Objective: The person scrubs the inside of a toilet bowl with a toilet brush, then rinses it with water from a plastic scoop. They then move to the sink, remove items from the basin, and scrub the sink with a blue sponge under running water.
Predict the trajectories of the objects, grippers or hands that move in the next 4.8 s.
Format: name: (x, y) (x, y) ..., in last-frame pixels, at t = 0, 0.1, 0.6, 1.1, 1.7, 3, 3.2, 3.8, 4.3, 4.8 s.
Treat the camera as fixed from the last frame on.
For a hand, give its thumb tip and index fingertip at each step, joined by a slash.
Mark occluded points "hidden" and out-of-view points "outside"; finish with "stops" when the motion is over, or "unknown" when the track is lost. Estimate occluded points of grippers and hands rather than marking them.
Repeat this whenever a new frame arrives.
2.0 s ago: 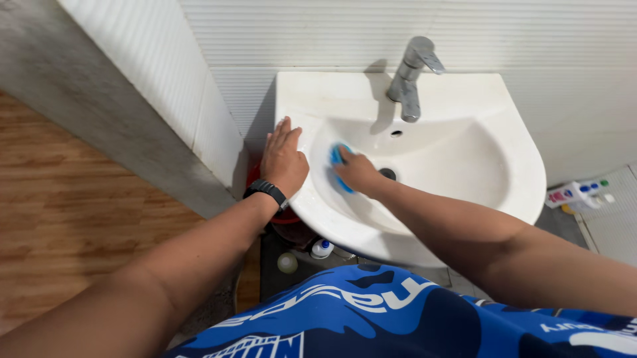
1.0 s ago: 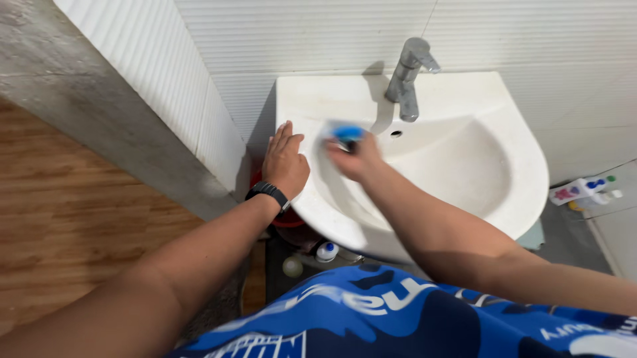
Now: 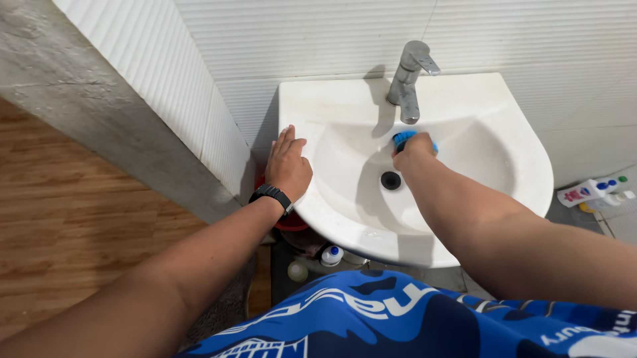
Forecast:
blue scrub brush: (410, 141) (403, 139) (385, 136) (418, 135) (447, 143) (383, 186) (419, 186) (383, 198) (388, 214) (396, 217)
right hand: (417, 137)/(412, 139) (404, 130)/(401, 134) (389, 123)/(421, 133) (407, 126)/(448, 124) (432, 135)/(469, 129) (378, 191)/(382, 164) (416, 197)/(402, 172) (376, 205)/(368, 177) (377, 214)/(365, 199) (383, 214)/(378, 193)

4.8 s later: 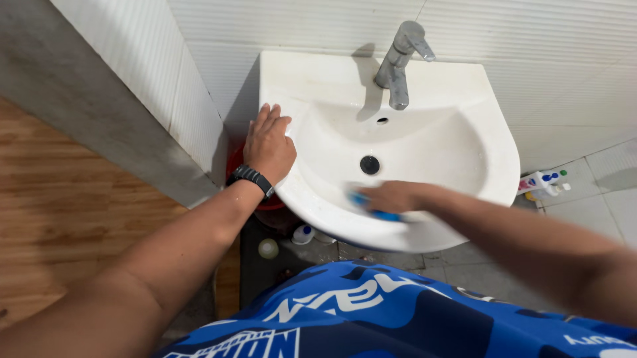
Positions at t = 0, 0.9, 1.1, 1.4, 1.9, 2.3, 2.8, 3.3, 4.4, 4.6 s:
blue scrub brush: (375, 207) (439, 207) (517, 145) (452, 210) (499, 112) (481, 107) (476, 137) (492, 142) (496, 161) (488, 197)
left hand: (281, 136)/(287, 121) (283, 135)/(289, 121) (294, 162)/(294, 148) (316, 175)/(309, 161) (311, 174)/(305, 161) (319, 175)/(307, 160) (483, 209)/(469, 180) (472, 198)/(463, 161) (441, 201)/(429, 167) (424, 201)/(414, 167)
right hand: (362, 203)/(358, 181) (453, 222)/(437, 199) (509, 167)/(497, 143) (471, 228)/(450, 204) (499, 135)/(488, 113) (490, 124)/(471, 111) (483, 153)/(462, 142) (496, 158)/(477, 142) (501, 180)/(483, 160) (504, 211)/(480, 191)

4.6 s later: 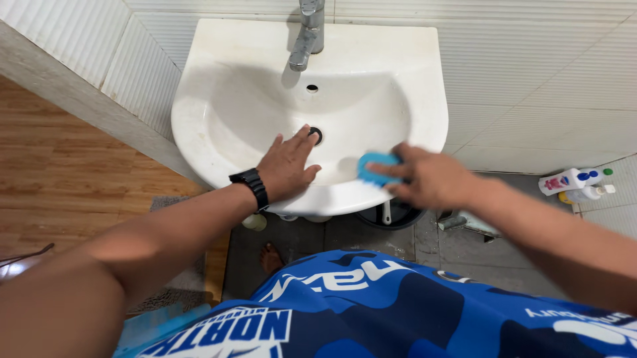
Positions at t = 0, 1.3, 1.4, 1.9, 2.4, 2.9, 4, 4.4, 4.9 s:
blue scrub brush: (382, 168) (277, 155) (295, 146) (312, 151) (366, 132) (361, 126) (347, 136) stops
left hand: (316, 168)/(313, 134) (219, 114)/(224, 112) (238, 120)/(242, 118) (294, 141)/(291, 138) (232, 87)/(231, 92) (94, 66)/(99, 75) (139, 58)/(136, 46) (133, 43)/(137, 34) (124, 1)/(120, 29)
right hand: (396, 184)/(378, 162) (266, 142)/(271, 140) (290, 129)/(293, 140) (314, 131)/(308, 148) (364, 113)/(370, 127) (359, 108)/(362, 118) (340, 123)/(348, 125) (337, 126)/(347, 129) (336, 126)/(346, 129)

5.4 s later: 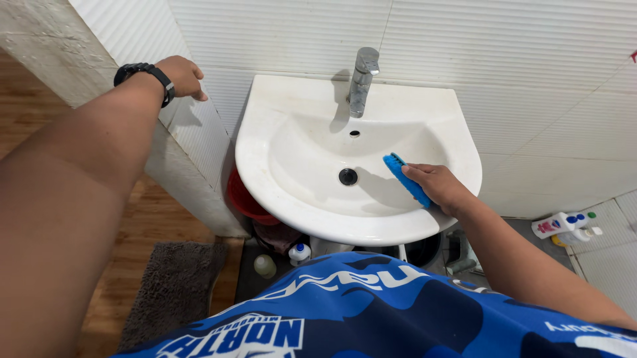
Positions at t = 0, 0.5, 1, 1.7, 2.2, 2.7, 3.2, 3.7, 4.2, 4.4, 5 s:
blue scrub brush: (407, 180) (397, 180) (409, 190) (375, 175) (352, 187) (364, 177) (362, 178) (346, 159) (370, 172) (363, 145) (357, 137)
left hand: (202, 98)/(199, 77) (233, 113)/(227, 99) (258, 96)/(282, 123) (298, 172)/(289, 163) (294, 176)/(288, 171) (292, 180)/(288, 177) (293, 181)/(288, 180) (299, 177)/(292, 180) stops
right hand: (404, 170)/(406, 172) (394, 182)/(400, 172) (401, 186)/(404, 175) (366, 193)/(361, 172) (354, 188)/(352, 177) (364, 189)/(357, 176) (357, 189)/(356, 168) (359, 172)/(340, 159) (377, 158)/(373, 159) (366, 145)/(357, 139) (363, 136)/(357, 136)

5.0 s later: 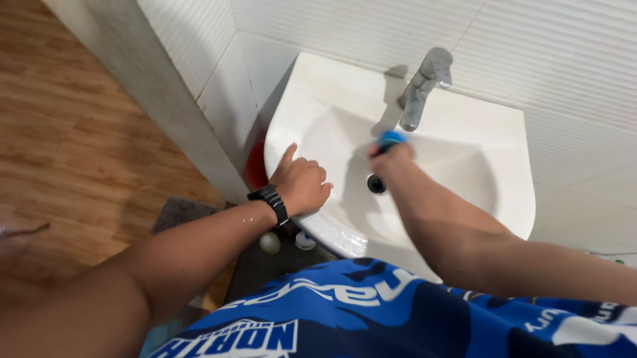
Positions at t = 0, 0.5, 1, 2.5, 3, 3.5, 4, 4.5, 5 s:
blue scrub brush: (391, 142) (442, 147) (357, 123) (341, 119) (399, 160) (394, 158) (382, 148) (329, 148) (302, 75)
chrome faucet lever: (442, 68) (442, 68) (442, 68) (442, 68) (441, 58) (455, 52) stops
left hand: (326, 187)/(316, 187) (327, 189)/(315, 190) (324, 191)/(313, 193) (334, 160)/(328, 165) (449, 98)/(447, 82) (428, 68)/(426, 58) (386, 133)/(388, 137) (339, 132)/(335, 135) (312, 88)/(299, 60)
right hand: (398, 142)/(391, 141) (434, 139)/(475, 147) (343, 120)/(372, 96) (328, 120)/(354, 89) (395, 157)/(413, 143) (406, 140)/(382, 140) (395, 128)/(375, 138) (375, 124)/(366, 119) (386, 124)/(382, 120)

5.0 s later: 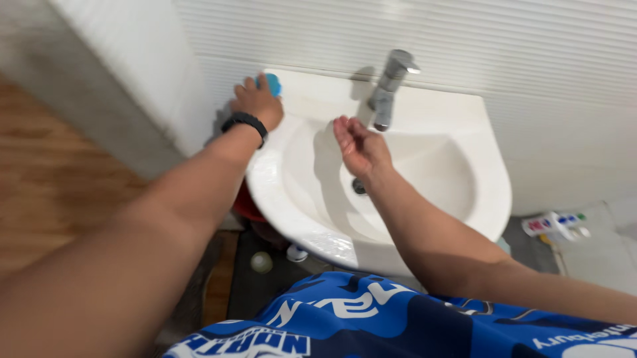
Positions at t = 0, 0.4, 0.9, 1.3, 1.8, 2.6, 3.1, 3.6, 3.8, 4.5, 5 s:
blue scrub brush: (267, 87) (317, 99) (315, 77) (347, 87) (326, 82) (349, 80) (344, 80) (323, 103) (323, 92) (314, 84) (299, 102)
left hand: (280, 100)/(261, 73) (315, 108)/(303, 88) (312, 85)/(308, 74) (337, 95)/(331, 73) (324, 88)/(320, 68) (347, 90)/(348, 74) (336, 91)/(339, 74) (322, 114)/(326, 89) (321, 103)/(326, 78) (312, 95)/(311, 73) (302, 116)/(302, 88)
right hand: (357, 124)/(353, 120) (381, 128)/(368, 128) (381, 127)/(366, 125) (382, 128)/(366, 125) (380, 131)/(366, 128) (368, 128)/(354, 126) (359, 127)/(345, 123) (363, 106)/(352, 102) (343, 116)/(337, 115) (381, 130)/(368, 129) (379, 184)/(381, 182)

